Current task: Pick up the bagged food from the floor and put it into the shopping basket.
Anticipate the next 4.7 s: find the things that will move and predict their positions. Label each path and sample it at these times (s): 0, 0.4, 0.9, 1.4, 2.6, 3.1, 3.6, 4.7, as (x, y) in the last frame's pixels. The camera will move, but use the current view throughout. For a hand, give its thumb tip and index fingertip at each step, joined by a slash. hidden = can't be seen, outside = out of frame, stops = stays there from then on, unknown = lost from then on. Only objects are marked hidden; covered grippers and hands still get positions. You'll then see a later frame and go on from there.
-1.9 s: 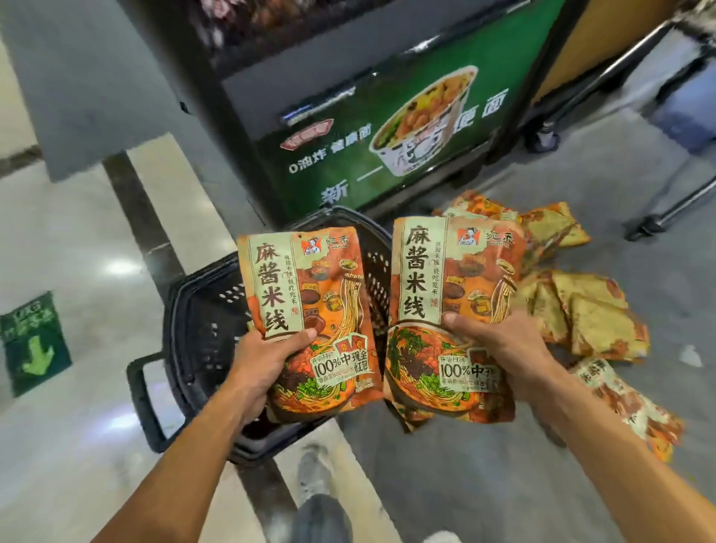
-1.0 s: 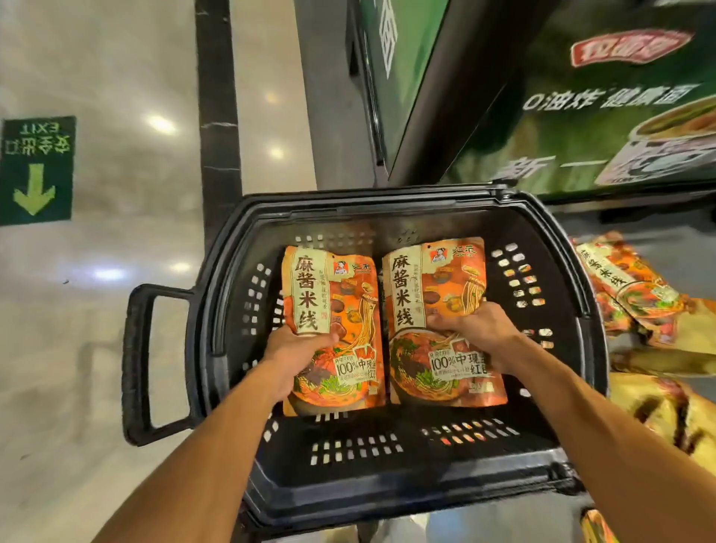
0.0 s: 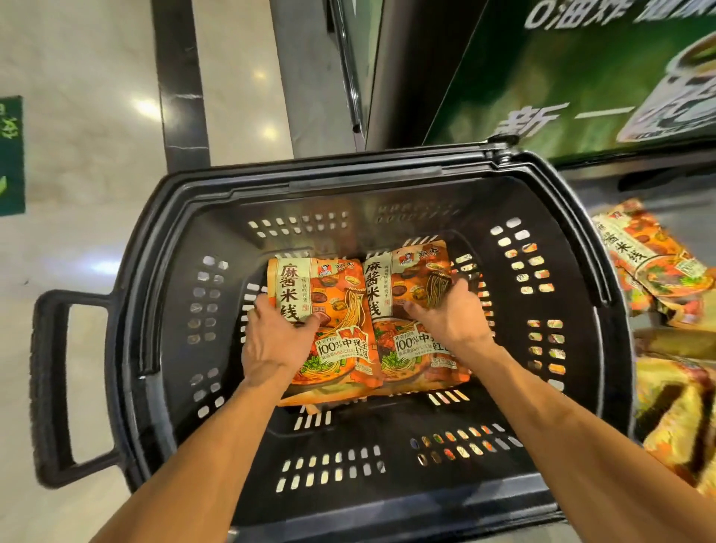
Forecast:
orange rice noodle bag: (475, 479) (475, 479) (475, 479) (475, 479) (453, 419) (505, 431) (570, 446) (318, 401)
orange rice noodle bag: hidden hidden hidden (603, 331) (603, 331) (566, 335) (641, 371) (547, 444)
left hand: (320, 311)/(274, 299) (336, 268)/(299, 214) (533, 288)/(507, 153) outside (477, 416)/(428, 407) unknown
right hand: (407, 304)/(442, 281) (432, 286)/(463, 223) outside outside (610, 333)/(624, 314) (568, 325)/(570, 316) (628, 359)/(619, 340) (507, 384)/(502, 351)

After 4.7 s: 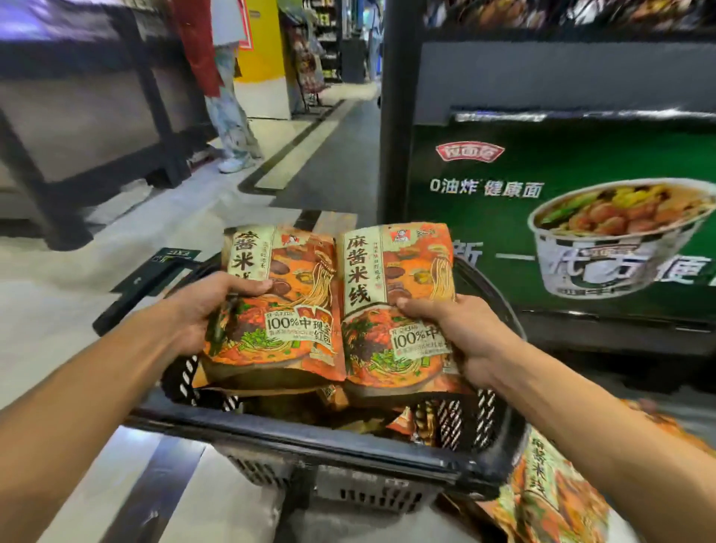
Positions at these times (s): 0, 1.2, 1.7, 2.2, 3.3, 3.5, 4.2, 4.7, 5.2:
orange rice noodle bag: (277, 308) (296, 366) stops
orange rice noodle bag: (397, 308) (380, 384) stops
orange rice noodle bag: (490, 451) (490, 451) (490, 451) (490, 451) (496, 460) (493, 461) (512, 459) (624, 402) (495, 233)
orange rice noodle bag: (571, 527) (571, 527) (571, 527) (571, 527) (564, 517) (561, 521) (603, 518) outside outside
left hand: (277, 291)/(279, 294) (307, 317)/(287, 321) (381, 280)/(351, 260) (642, 407)/(595, 368) (510, 492)/(489, 468) (510, 494)/(491, 464) (526, 495)/(510, 466) (648, 439)/(619, 404) (517, 265)/(497, 238)
right hand: (396, 312)/(402, 309) (374, 339)/(405, 337) (429, 307)/(451, 281) (623, 399)/(650, 379) (547, 518)/(592, 530) (546, 523)/(589, 529) (593, 523)/(598, 511) outside (705, 278)/(668, 257)

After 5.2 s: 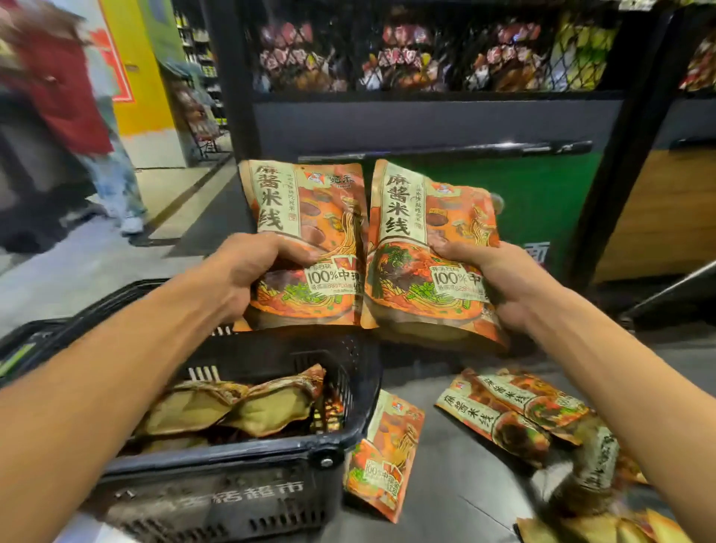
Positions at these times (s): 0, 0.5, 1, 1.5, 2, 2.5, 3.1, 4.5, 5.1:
orange rice noodle bag: (304, 246) (118, 335) (152, 368) (154, 396) (158, 416) (155, 410) (358, 401) stops
orange rice noodle bag: (432, 255) (265, 323) (269, 369) (265, 395) (271, 407) stops
orange rice noodle bag: (593, 470) (593, 470) (593, 470) (593, 470) (593, 470) (593, 470) (593, 470) (593, 470) (598, 436)
left hand: (320, 268)/(316, 250) (152, 340)/(164, 337) (171, 362)/(168, 372) (169, 398)/(168, 402) (164, 443)/(161, 436) (166, 429)/(146, 427) (176, 354)/(155, 332) (411, 426)/(391, 406) (392, 450)/(379, 427)
right hand: (433, 256)/(433, 246) (246, 322)/(267, 314) (258, 355)/(278, 351) (252, 383)/(267, 380) (249, 407)/(296, 389) (256, 395)/(318, 372) (257, 362)/(288, 330) (560, 462)/(632, 435) (555, 459)/(607, 449)

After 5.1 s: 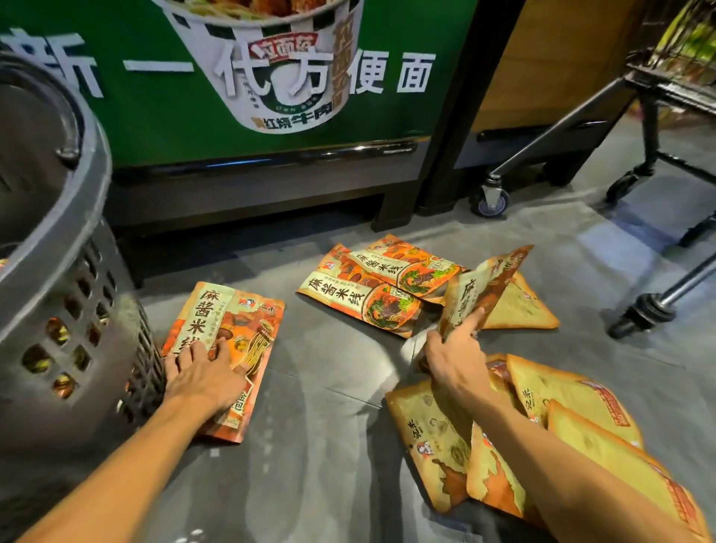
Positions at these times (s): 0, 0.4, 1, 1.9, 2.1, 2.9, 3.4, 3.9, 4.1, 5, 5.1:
orange rice noodle bag: (222, 358) (253, 386) (266, 398) (275, 377) (285, 350) hidden hidden hidden hidden outside outside
orange rice noodle bag: (479, 297) (419, 300) (413, 320) (397, 321) (408, 300) outside hidden outside outside outside outside
left hand: (242, 358)/(225, 333) (258, 371)/(258, 342) (278, 399)/(241, 387) (285, 395)/(273, 375) (293, 375)/(284, 353) outside unknown
right hand: (432, 330)/(484, 308) (374, 346)/(420, 315) (378, 355)/(439, 312) (386, 351)/(399, 330) (397, 318)/(413, 310) outside unknown

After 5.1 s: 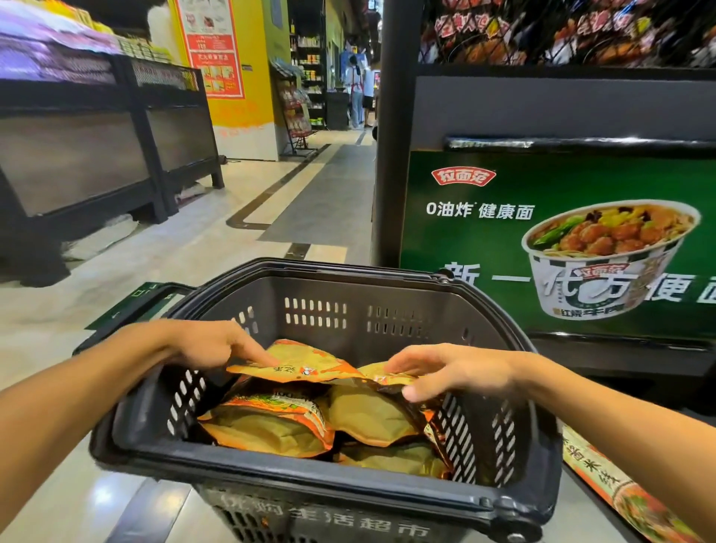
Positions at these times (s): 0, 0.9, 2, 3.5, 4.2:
orange rice noodle bag: (296, 363) (343, 371) hidden hidden hidden
left hand: (217, 363)/(274, 375) (342, 361)/(339, 342) outside outside outside
right hand: (401, 390)/(381, 374) (370, 379)/(369, 347) outside outside outside

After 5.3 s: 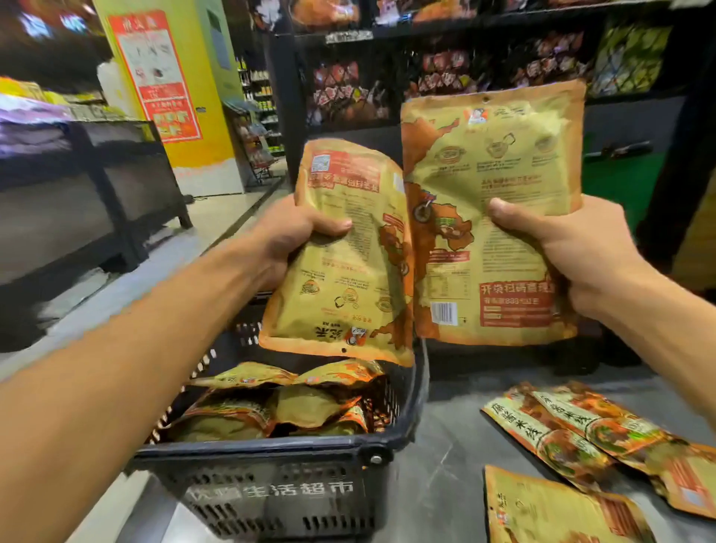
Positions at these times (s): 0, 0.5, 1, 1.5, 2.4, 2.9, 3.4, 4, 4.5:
orange rice noodle bag: (345, 255) (246, 313) (236, 385) (231, 388) (257, 370) (257, 370) hidden hidden hidden
orange rice noodle bag: (492, 215) (342, 285) (341, 319) (335, 389) (328, 371) (328, 371) hidden hidden hidden
orange rice noodle bag: (559, 513) (559, 513) (559, 513) (559, 513) (559, 513) (559, 513) (559, 513) (559, 527) outside
left hand: (341, 234)/(345, 215) (250, 295)/(252, 285) (231, 367)/(232, 372) (239, 368)/(226, 369) (241, 295)/(229, 296) (437, 272)/(412, 260) (571, 448)/(545, 428) (577, 524)/(549, 469) outside/(556, 530)
right hand: (479, 210)/(492, 200) (327, 276)/(340, 269) (322, 304)/(334, 306) (311, 358)/(330, 364) (326, 304)/(342, 295) (495, 304)/(511, 289) (642, 511)/(646, 483) outside outside

